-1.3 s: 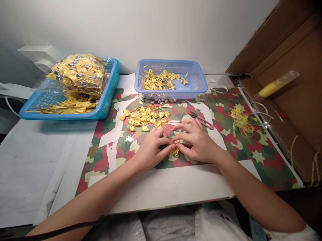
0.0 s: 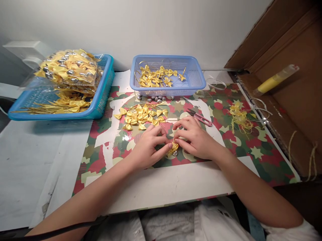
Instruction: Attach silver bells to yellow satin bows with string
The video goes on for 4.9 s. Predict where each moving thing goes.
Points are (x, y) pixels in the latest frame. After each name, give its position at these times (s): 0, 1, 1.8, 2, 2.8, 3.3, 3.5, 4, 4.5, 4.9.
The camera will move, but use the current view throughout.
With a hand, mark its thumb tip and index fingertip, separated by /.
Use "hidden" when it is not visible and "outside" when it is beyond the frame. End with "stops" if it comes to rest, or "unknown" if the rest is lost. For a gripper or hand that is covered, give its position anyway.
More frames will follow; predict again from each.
yellow satin bow with silver bell: (174, 148) (175, 149) (175, 152) (175, 152) (176, 150) (175, 149) (176, 149) (174, 145) (172, 144) (171, 140)
left hand: (172, 143)/(170, 150) (175, 143)/(172, 147) (175, 145)/(173, 150) (175, 144)/(173, 149) (174, 145)/(171, 150) (170, 145)/(170, 150) (170, 146)/(169, 151) (167, 141)/(166, 142) stops
right hand: (177, 139)/(176, 143) (177, 132)/(177, 137) (178, 141)/(173, 144) (177, 141)/(176, 146) (177, 140)/(177, 145) (177, 136)/(177, 141) (178, 135)/(179, 141) (179, 135)/(177, 141) (173, 146)/(177, 146) (170, 142)/(173, 146)

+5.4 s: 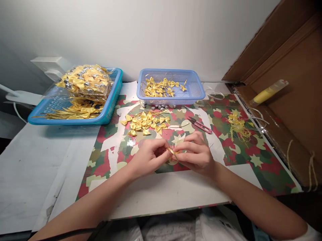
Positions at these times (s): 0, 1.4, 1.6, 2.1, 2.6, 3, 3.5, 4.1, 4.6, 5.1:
yellow satin bow with silver bell: (172, 153) (175, 145) (174, 145) (175, 148) (174, 149) (172, 148) stops
pink thread snips: (200, 125) (200, 125) (200, 125) (200, 125) (199, 124) (198, 122) (187, 143) (187, 144) (193, 127) (192, 128)
left hand: (174, 153)/(168, 158) (170, 145)/(168, 152) (174, 148)/(171, 152) (175, 150)/(171, 155) (175, 149)/(169, 157) (173, 148)/(166, 155) (174, 145)/(166, 154) (174, 146)/(166, 155) (172, 145)/(164, 154) (174, 148)/(171, 154)
right hand: (176, 155)/(173, 159) (178, 145)/(186, 154) (178, 145)/(184, 155) (179, 148)/(186, 156) (197, 127)/(204, 124) (200, 127)/(198, 128) (188, 145)/(191, 149) (186, 145)/(190, 150) (193, 129)/(194, 129) (178, 144)/(185, 152)

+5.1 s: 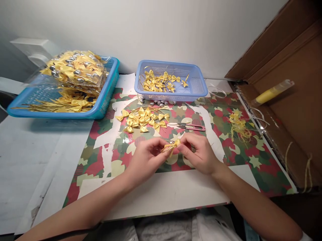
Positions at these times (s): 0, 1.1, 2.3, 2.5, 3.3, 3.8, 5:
yellow satin bow with silver bell: (172, 147) (174, 148) (173, 149) (172, 148) (173, 152) (173, 155) (169, 146)
pink thread snips: (191, 127) (191, 127) (191, 127) (191, 127) (191, 127) (191, 127) (187, 144)
left hand: (173, 148)/(169, 154) (169, 151)/(171, 156) (174, 151)/(171, 157) (176, 154)/(172, 154) (173, 153)/(171, 154) (176, 153)/(164, 153) (173, 153)/(173, 135)
right hand: (178, 144)/(184, 152) (177, 149)/(179, 151) (180, 151)/(189, 161) (178, 152)/(185, 161) (179, 152)/(189, 161) (182, 143)/(183, 144) (184, 148)/(189, 142)

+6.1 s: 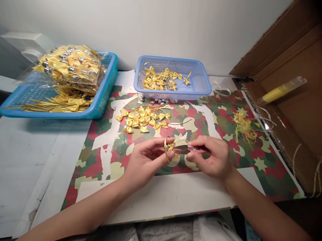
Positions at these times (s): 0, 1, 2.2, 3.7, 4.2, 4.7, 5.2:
pink thread snips: (189, 149) (187, 150) (187, 151) (190, 148) (187, 149) (195, 138) (192, 149)
left hand: (175, 153)/(175, 142) (176, 153)/(175, 141) (179, 158)/(177, 144) (170, 156)/(174, 157) (171, 156)/(175, 158) (175, 151)/(169, 152) (175, 152)/(174, 143)
right hand: (187, 151)/(191, 150) (184, 153)/(189, 149) (184, 154)/(189, 150) (188, 149)/(190, 149) (185, 149)/(188, 150) (191, 139)/(194, 142) (185, 152)/(190, 148)

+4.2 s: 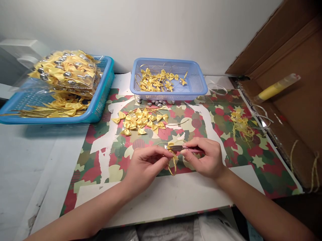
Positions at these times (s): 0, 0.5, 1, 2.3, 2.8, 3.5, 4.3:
yellow satin bow with silver bell: (171, 151) (170, 150) (169, 151) (171, 151) (168, 147) (177, 153) (185, 102)
pink thread snips: (185, 149) (193, 139) (189, 150) (186, 153) (196, 131) (191, 148) (231, 121)
left hand: (169, 157)/(172, 159) (172, 152)/(166, 153) (173, 153)/(172, 144) (170, 156)/(172, 144) (170, 150)/(162, 147) (167, 155)/(169, 160) (186, 95)/(178, 96)
right hand: (182, 150)/(185, 151) (188, 140)/(191, 142) (183, 153)/(188, 149) (181, 154)/(185, 153) (193, 132)/(196, 133) (179, 144)/(185, 149) (210, 118)/(200, 126)

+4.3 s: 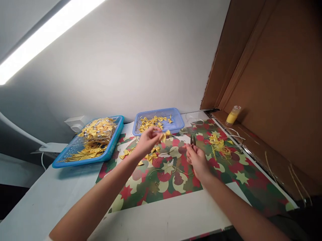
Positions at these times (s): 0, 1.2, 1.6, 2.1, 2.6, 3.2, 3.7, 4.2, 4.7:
pink thread snips: (193, 143) (186, 146) stops
thin yellow string: (162, 171) (162, 171) (167, 170) (152, 174) (155, 173) (156, 172) (155, 172) (154, 176) (152, 189)
left hand: (164, 132)/(161, 133) (150, 166)/(150, 171) (137, 156)/(143, 158) (154, 170)/(152, 178) (153, 165)/(159, 173) (156, 167)/(151, 179) (157, 168)/(153, 179) (157, 169)/(154, 178) (155, 171)/(152, 178)
right hand: (184, 144)/(183, 151) (184, 144)/(182, 143) (172, 171)/(174, 169) (160, 176)/(160, 170) (161, 177)/(163, 176) (164, 172)/(166, 177) (162, 173)/(164, 176) (161, 174)/(163, 177) (160, 175)/(163, 181)

